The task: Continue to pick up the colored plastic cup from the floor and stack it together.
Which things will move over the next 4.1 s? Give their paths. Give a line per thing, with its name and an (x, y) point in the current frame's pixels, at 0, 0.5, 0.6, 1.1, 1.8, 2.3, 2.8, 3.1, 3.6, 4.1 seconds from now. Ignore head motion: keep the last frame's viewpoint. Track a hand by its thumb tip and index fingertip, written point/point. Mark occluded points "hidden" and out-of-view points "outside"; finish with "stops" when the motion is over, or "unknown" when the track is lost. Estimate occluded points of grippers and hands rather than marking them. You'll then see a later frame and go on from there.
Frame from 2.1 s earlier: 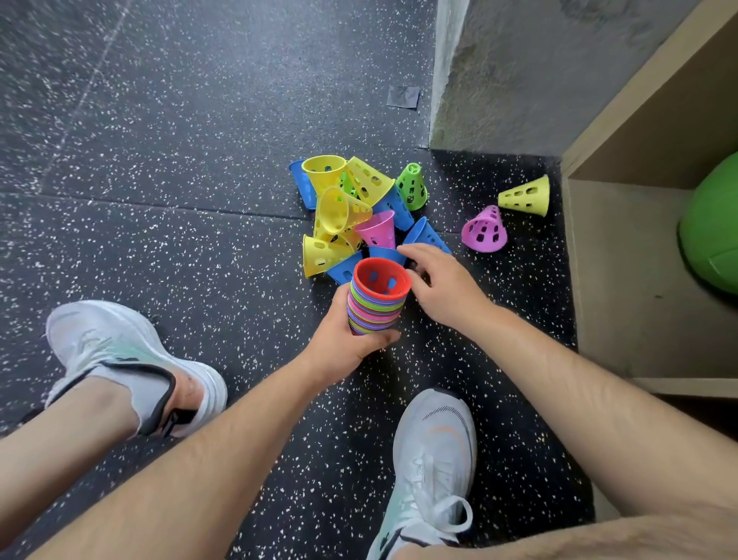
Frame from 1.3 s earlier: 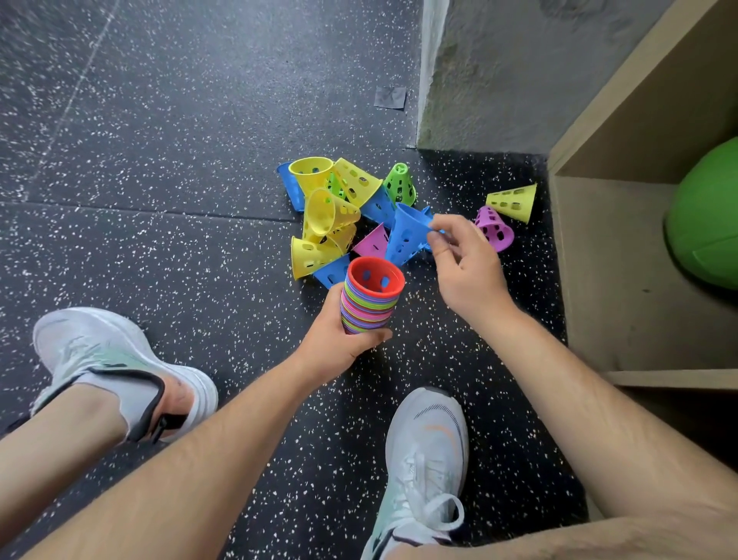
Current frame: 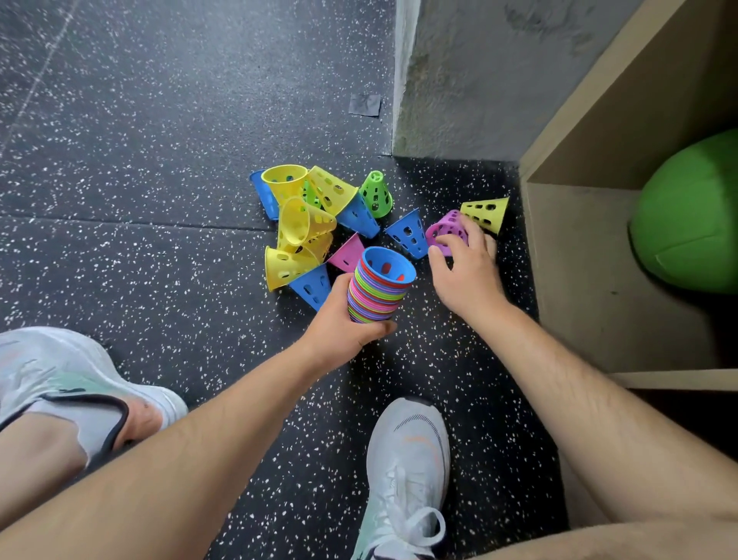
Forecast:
stack of colored plastic cups: (377, 290) (395, 283) (398, 285) (396, 284) (401, 280) (400, 280) (396, 278) (388, 277) stops
blue plastic cup: (389, 267) (406, 260) (408, 263) (395, 260) hidden hidden hidden hidden hidden hidden
pink plastic cup: (446, 232) (456, 226) (460, 222) (425, 242) (415, 253) (414, 255) (408, 250) (395, 254) hidden hidden
blue plastic cup: (408, 233) (408, 233) (408, 233) (408, 233) (448, 221) (436, 241) (434, 193) (404, 228) (407, 240) (421, 239)
left hand: (393, 325)/(370, 281) (409, 317)/(387, 272) (409, 319)/(387, 273) (410, 320)/(388, 273) (412, 317)/(390, 272) (411, 318)/(389, 272) stops
right hand: (434, 250)/(437, 244) (428, 240)/(461, 226) (436, 222)/(468, 217) (416, 234)/(421, 219) (442, 230)/(458, 197) (443, 250)/(439, 238) (461, 197)/(454, 193) (428, 235)/(419, 230) (437, 237)/(430, 234) (482, 225)/(493, 211)

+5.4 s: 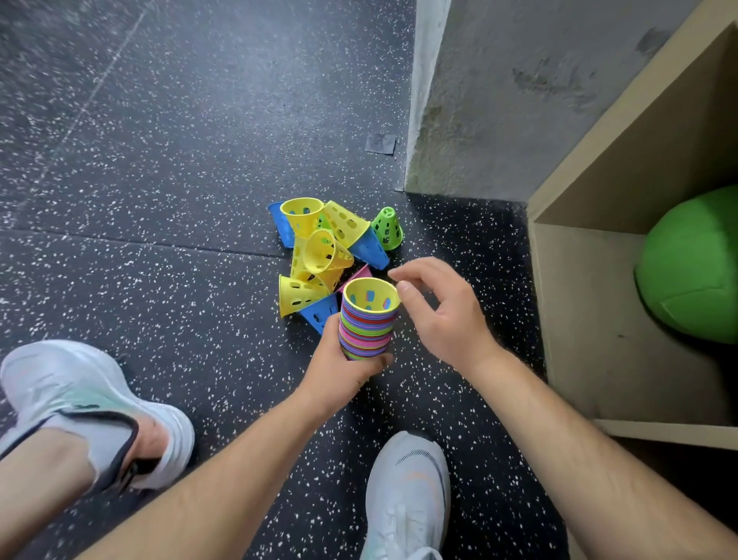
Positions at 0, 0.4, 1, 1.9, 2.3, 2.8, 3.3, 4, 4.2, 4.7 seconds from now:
stack of colored plastic cups: (368, 323) (286, 355) (288, 349) (266, 355) (263, 360) (274, 346) (296, 317) (298, 309) (295, 308) (288, 308)
yellow plastic cup: (371, 296) (277, 337) (277, 327) hidden hidden hidden hidden hidden hidden hidden
blue plastic cup: (321, 312) (326, 320) (334, 317) (267, 324) (264, 330) (274, 314) hidden hidden hidden hidden
yellow plastic cup: (297, 296) (297, 296) (297, 296) (297, 307) (310, 313) (340, 258) (306, 284) (307, 283) (305, 280) (285, 279)
yellow plastic cup: (324, 252) (324, 252) (324, 252) (324, 252) (324, 252) (324, 252) (324, 252) (348, 258) (359, 251) (302, 253)
left hand: (387, 364)/(363, 324) (310, 395)/(277, 364) (313, 390)/(279, 350) (300, 391)/(265, 354) (298, 398)/(263, 355) (302, 384)/(272, 352) (318, 354)/(290, 316) (313, 347)/(286, 311) (310, 346)/(285, 307) (311, 344)/(281, 307)
right hand: (404, 284)/(393, 278) (337, 312)/(320, 289) (347, 310)/(345, 308) (307, 307)/(289, 305) (301, 341)/(297, 305) (312, 275)/(341, 239) (286, 297)/(302, 264) (349, 278)/(361, 256) (344, 262)/(370, 239) (283, 249)/(300, 219)

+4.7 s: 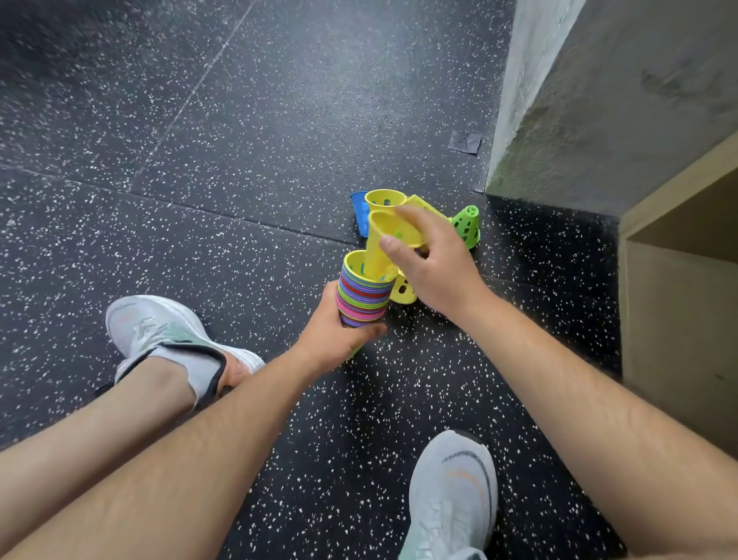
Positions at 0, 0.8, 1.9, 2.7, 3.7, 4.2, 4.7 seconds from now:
stack of colored plastic cups: (364, 294) (365, 297) (359, 290) (357, 289) (345, 287) (338, 286) (356, 288)
yellow plastic cup: (390, 242) (371, 271) hidden hidden hidden hidden hidden
yellow plastic cup: (402, 290) (409, 278) (362, 262) (359, 259) hidden hidden hidden
yellow plastic cup: (381, 247) (381, 247) (381, 247) (390, 252) (344, 257) (333, 255) (356, 260)
yellow plastic cup: (385, 201) (385, 201) (385, 201) (385, 201) (362, 246) (358, 242) (382, 216)
left hand: (382, 332)/(356, 293) (378, 336)/(354, 293) (376, 331)/(350, 293) (375, 326)/(348, 291) (368, 323)/(338, 292) (369, 315)/(333, 292) (375, 325)/(346, 288)
right hand: (381, 236)/(394, 210) (412, 283)/(409, 271) (394, 236)/(384, 232) (401, 250)/(398, 252) (372, 254)/(354, 238) (358, 268)/(358, 236) (376, 205)/(386, 185)

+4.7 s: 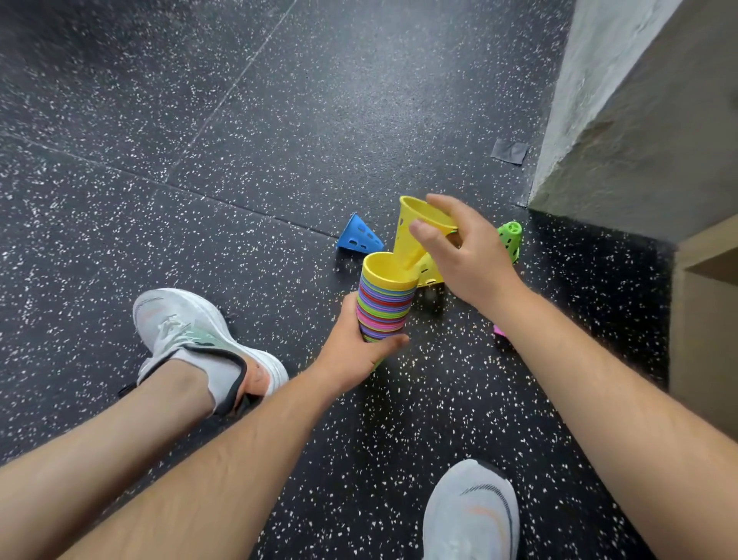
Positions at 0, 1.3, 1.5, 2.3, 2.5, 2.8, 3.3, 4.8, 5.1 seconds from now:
stack of colored plastic cups: (385, 300) (383, 295) (385, 294) (421, 309) (426, 312) (423, 308) (420, 308) (417, 301) (417, 302)
yellow plastic cup: (420, 230) (390, 260) (391, 262) hidden hidden hidden hidden hidden hidden
yellow plastic cup: (430, 271) (428, 222) (416, 214) (444, 287) (448, 291) (445, 286) (433, 286) hidden hidden
pink plastic cup: (499, 330) (499, 330) (499, 330) (522, 316) (522, 318) (509, 282) (462, 285) (452, 276) hidden
blue plastic cup: (485, 261) (485, 261) (485, 261) (485, 261) (485, 261) (485, 261) (485, 261) (464, 236) (446, 270)
left hand: (401, 342)/(375, 299) (404, 332)/(375, 295) (404, 334)/(376, 296) (421, 356)/(411, 307) (425, 358)/(415, 310) (422, 356)/(410, 307) (421, 354)/(409, 305) (417, 348)/(403, 303) (420, 348)/(407, 301)
right hand: (418, 221)/(427, 197) (452, 219)/(444, 224) (443, 211)/(433, 210) (518, 300)/(530, 278) (518, 305)/(523, 295) (523, 276)/(513, 277) (473, 285)/(461, 270) (484, 240)/(486, 242) (440, 289)/(449, 286)

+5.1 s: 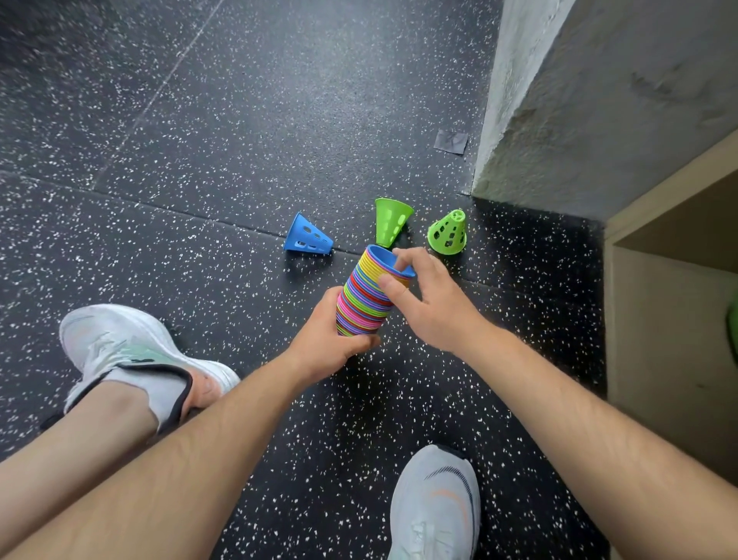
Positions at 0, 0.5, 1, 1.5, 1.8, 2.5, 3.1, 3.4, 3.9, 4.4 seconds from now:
stack of colored plastic cups: (368, 296) (375, 295) (369, 292) (367, 290) (360, 289) (338, 285) (337, 285) (331, 288) (300, 293) (298, 293)
blue plastic cup: (390, 261) (396, 265) (386, 259) (382, 257) (364, 251) hidden hidden hidden hidden hidden
green plastic cup: (449, 233) (444, 232) (437, 267) (425, 229) (388, 236) (343, 237) (342, 238) (327, 246) hidden hidden
green plastic cup: (391, 219) (391, 219) (391, 219) (391, 219) (391, 219) (389, 217) (378, 205) (323, 228) (282, 248) (277, 246)
blue plastic cup: (307, 236) (307, 236) (307, 236) (307, 236) (307, 236) (307, 236) (307, 236) (307, 236) (307, 236) (320, 216)
left hand: (374, 341)/(358, 295) (381, 341)/(363, 295) (376, 337)/(357, 294) (372, 338)/(352, 297) (370, 336)/(348, 295) (357, 322)/(331, 288) (358, 322)/(329, 287) (353, 325)/(323, 290) (332, 327)/(303, 303) (331, 322)/(298, 298)
right hand: (385, 280)/(395, 277) (442, 225)/(454, 209) (432, 272)/(440, 248) (423, 214)/(425, 202) (386, 228)/(382, 212) (396, 217)/(407, 185) (404, 202)/(398, 204) (352, 228)/(345, 228) (316, 233)/(288, 211) (323, 209)/(323, 210)

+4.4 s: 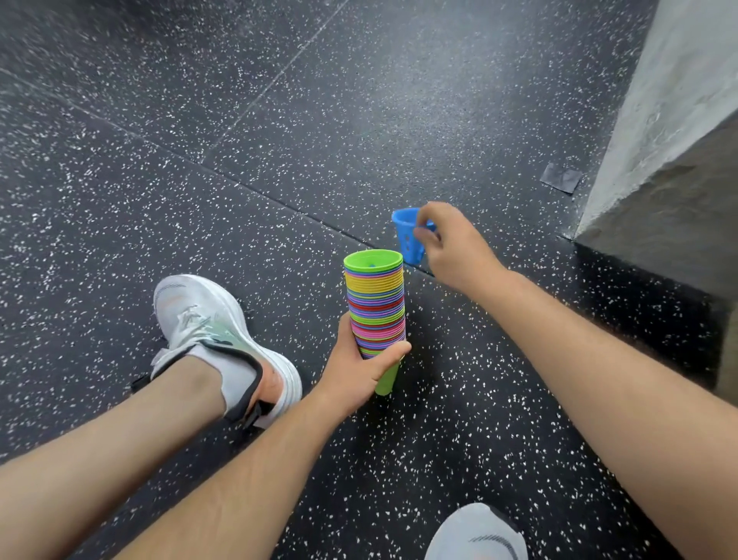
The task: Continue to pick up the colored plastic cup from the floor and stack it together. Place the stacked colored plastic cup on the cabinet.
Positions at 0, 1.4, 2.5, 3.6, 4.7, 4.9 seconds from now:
stack of colored plastic cups: (377, 309) outside hidden hidden hidden hidden
left hand: (406, 348)/(376, 314) (563, 153)/(504, 29) unknown
right hand: (422, 229)/(420, 230) outside unknown

